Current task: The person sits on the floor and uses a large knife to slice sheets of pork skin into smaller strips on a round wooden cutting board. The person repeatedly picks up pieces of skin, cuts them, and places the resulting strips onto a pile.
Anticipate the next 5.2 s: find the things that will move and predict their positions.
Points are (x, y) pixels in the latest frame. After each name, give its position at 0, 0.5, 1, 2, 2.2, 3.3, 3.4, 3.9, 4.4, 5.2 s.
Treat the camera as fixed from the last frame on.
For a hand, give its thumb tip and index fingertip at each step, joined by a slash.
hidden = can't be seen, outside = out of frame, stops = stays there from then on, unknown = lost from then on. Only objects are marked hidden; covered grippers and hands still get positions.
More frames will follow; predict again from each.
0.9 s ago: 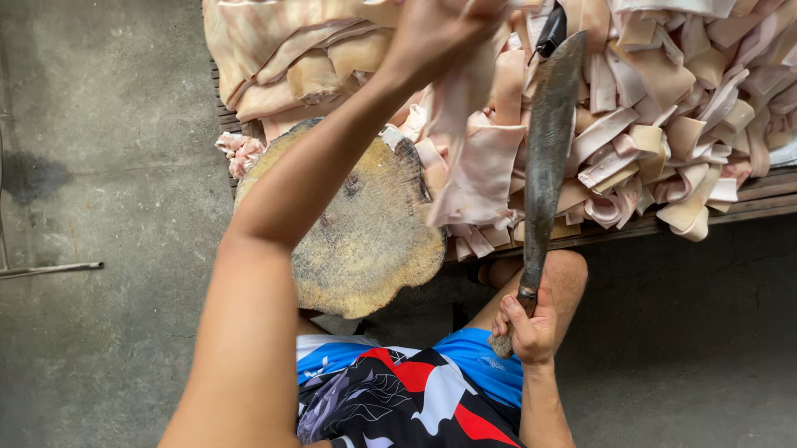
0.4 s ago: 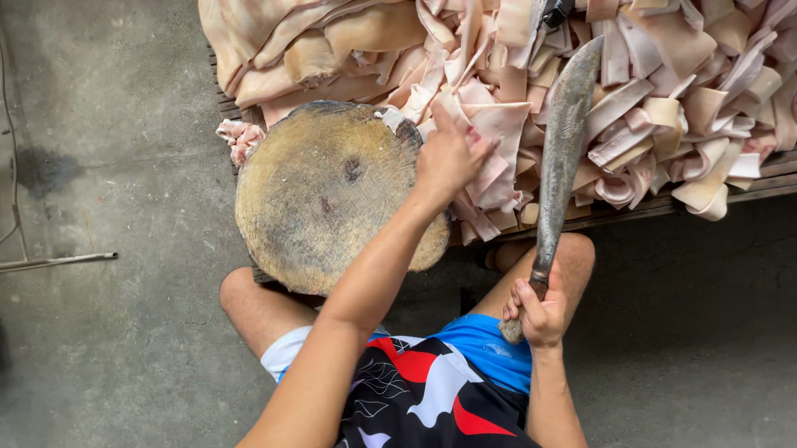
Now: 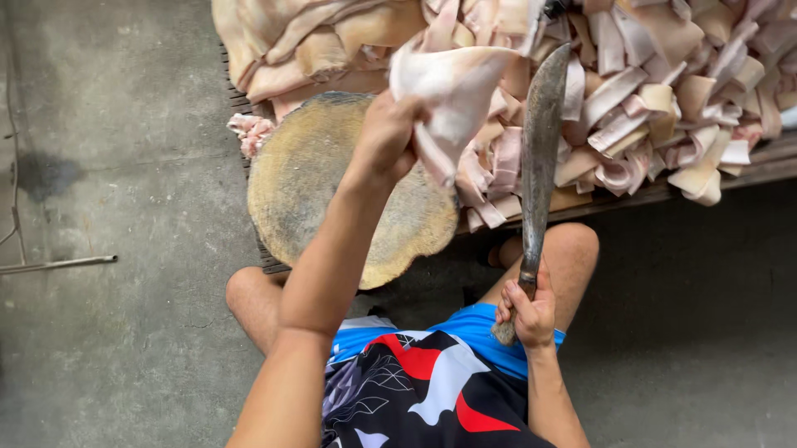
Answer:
large knife: (538, 180) (414, 197) (390, 180) (410, 157) (359, 188) (368, 194) (389, 162) (379, 180) (359, 182) (371, 185)
sheet of pork skin: (448, 100) (358, 221) (330, 240) (342, 207) (336, 215) (346, 213) (342, 213) (359, 207) (356, 210) (355, 237)
short pork skin piece with pink mark: hidden (327, 151) (310, 148) stops
left hand: (422, 114)/(425, 97) (318, 234)/(304, 205) (293, 231)/(291, 205) (302, 222)/(288, 202) (297, 234)/(286, 210) (304, 213)/(299, 204) (312, 212)/(306, 202) (321, 202)/(324, 196) (317, 203)/(321, 196) (325, 226)/(320, 214)
right hand: (511, 286)/(532, 248) (441, 294)/(449, 252) (458, 320)/(457, 283) (458, 273)/(466, 230) (421, 299)/(421, 262) (426, 275)/(420, 243) (436, 259)/(436, 224) (428, 276)/(429, 242) (416, 283)/(412, 248) (425, 289)/(423, 253)

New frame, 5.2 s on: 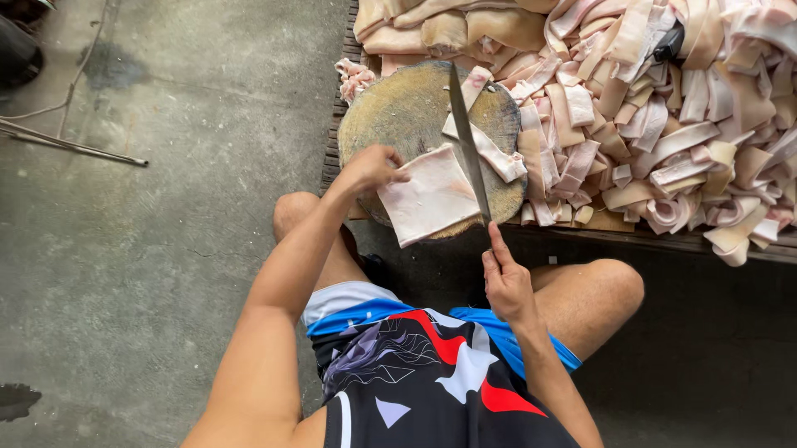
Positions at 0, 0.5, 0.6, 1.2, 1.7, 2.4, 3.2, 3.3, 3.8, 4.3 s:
large knife: (468, 147) (446, 125) (530, 116) (476, 138) (472, 148) (544, 129) (452, 137) (408, 159) (494, 127) (446, 160)
sheet of pork skin: (428, 194) (422, 185) (423, 178) (406, 187) (423, 178) (415, 176) (408, 180) (404, 179) (406, 182) (428, 175)
left hand: (405, 176)/(401, 166) (383, 167)/(383, 168) (382, 167)/(383, 168) (378, 165)/(378, 166) (407, 158)/(405, 159) (384, 182)/(381, 178) (386, 182)/(384, 181) (387, 182)/(386, 182) (365, 187)/(367, 190) (425, 174)/(422, 161)
right hand: (485, 255)/(493, 221) (480, 250)/(492, 211) (509, 269)/(529, 231) (481, 233)/(492, 202) (482, 249)/(492, 217) (506, 281)/(538, 251) (453, 263)/(462, 237) (439, 256)/(441, 226) (466, 276)/(480, 253) (470, 265)/(484, 228)

